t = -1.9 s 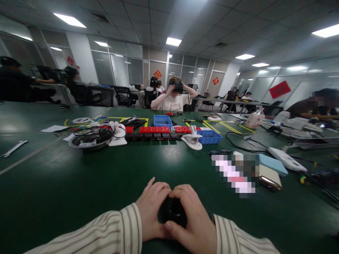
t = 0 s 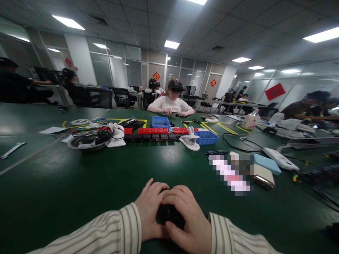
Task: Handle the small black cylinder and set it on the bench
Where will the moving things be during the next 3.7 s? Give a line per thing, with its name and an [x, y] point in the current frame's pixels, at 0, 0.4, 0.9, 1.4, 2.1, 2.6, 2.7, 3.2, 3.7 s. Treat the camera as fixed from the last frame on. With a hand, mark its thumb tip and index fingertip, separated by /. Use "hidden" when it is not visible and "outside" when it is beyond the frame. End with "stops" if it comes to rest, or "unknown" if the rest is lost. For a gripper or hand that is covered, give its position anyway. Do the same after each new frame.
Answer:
small black threaded cylinder: [170, 214] [172, 208] [164, 216] [170, 211] [172, 210] [167, 214] [163, 215] [171, 210] [164, 212]
left hand: [170, 231]/[174, 196] [171, 226]/[170, 204] [168, 226]/[174, 207] [169, 227]/[171, 205] [174, 234]/[173, 197] [166, 228]/[173, 210] [167, 229]/[173, 210] [173, 229]/[173, 201] [168, 225]/[174, 205]
right hand: [170, 223]/[161, 208] [162, 220]/[167, 201] [175, 225]/[160, 224] [163, 219]/[167, 205] [167, 221]/[165, 199] [173, 221]/[162, 215] [175, 227]/[161, 226] [161, 219]/[166, 199] [176, 222]/[162, 219]

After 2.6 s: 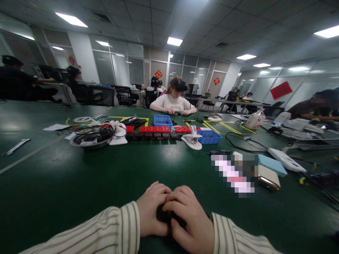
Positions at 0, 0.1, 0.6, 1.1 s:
left hand: [167, 229]/[174, 210] [168, 229]/[174, 211] [174, 230]/[174, 201] [169, 226]/[175, 205]
right hand: [174, 222]/[163, 216] [176, 228]/[162, 227] [162, 220]/[168, 199] [177, 224]/[163, 220]

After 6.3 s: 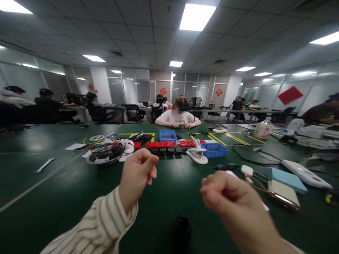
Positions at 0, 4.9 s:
left hand: [158, 156]/[153, 168] outside/[186, 205]
right hand: [209, 199]/[207, 205] [200, 172]/[197, 169]

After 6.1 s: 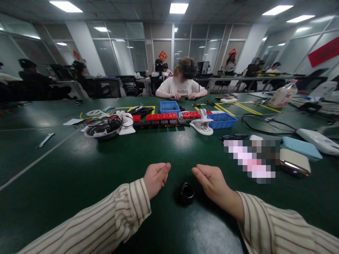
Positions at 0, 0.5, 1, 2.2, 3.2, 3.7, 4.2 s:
small black threaded cylinder: [186, 193] [186, 193] [178, 195] [185, 193] [174, 185] hidden hidden
black ring cap: hidden hidden hidden hidden [193, 166] [187, 170] [188, 173]
left hand: [170, 163]/[165, 182] [187, 220]/[188, 173] [185, 214]/[186, 189] [188, 214]/[187, 179] [178, 199]/[176, 180] unknown
right hand: [192, 168]/[200, 183] [188, 197]/[184, 172] [192, 215]/[175, 206] [178, 207]/[176, 182] [191, 161]/[193, 157] [187, 168]/[188, 158] [188, 170]/[188, 159]

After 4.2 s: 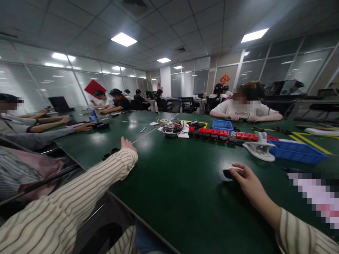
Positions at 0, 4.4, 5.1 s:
left hand: [154, 151]/[154, 145] [199, 226]/[203, 194] [210, 177]/[207, 162]
right hand: [229, 168]/[231, 165] outside [208, 157]/[204, 150]

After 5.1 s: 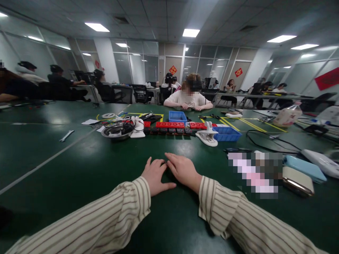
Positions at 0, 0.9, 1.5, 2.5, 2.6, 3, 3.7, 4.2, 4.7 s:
small black threaded cylinder: hidden [175, 168] [175, 169] [174, 169] [174, 170] [176, 170] [172, 174] [175, 175] [174, 177]
left hand: [174, 186]/[169, 166] [179, 180]/[179, 167] [176, 181]/[176, 170] [175, 179]/[173, 170] [174, 179]/[173, 171] [178, 186]/[178, 162] [177, 188]/[176, 177] [179, 190]/[175, 173] [175, 189]/[177, 176]
right hand: [169, 161]/[165, 153] [169, 167]/[170, 150] [172, 167]/[172, 167] [169, 169]/[173, 167] [173, 170]/[172, 168] [176, 167]/[174, 161] [178, 178]/[171, 179] [166, 178]/[176, 172] [173, 179]/[169, 175]

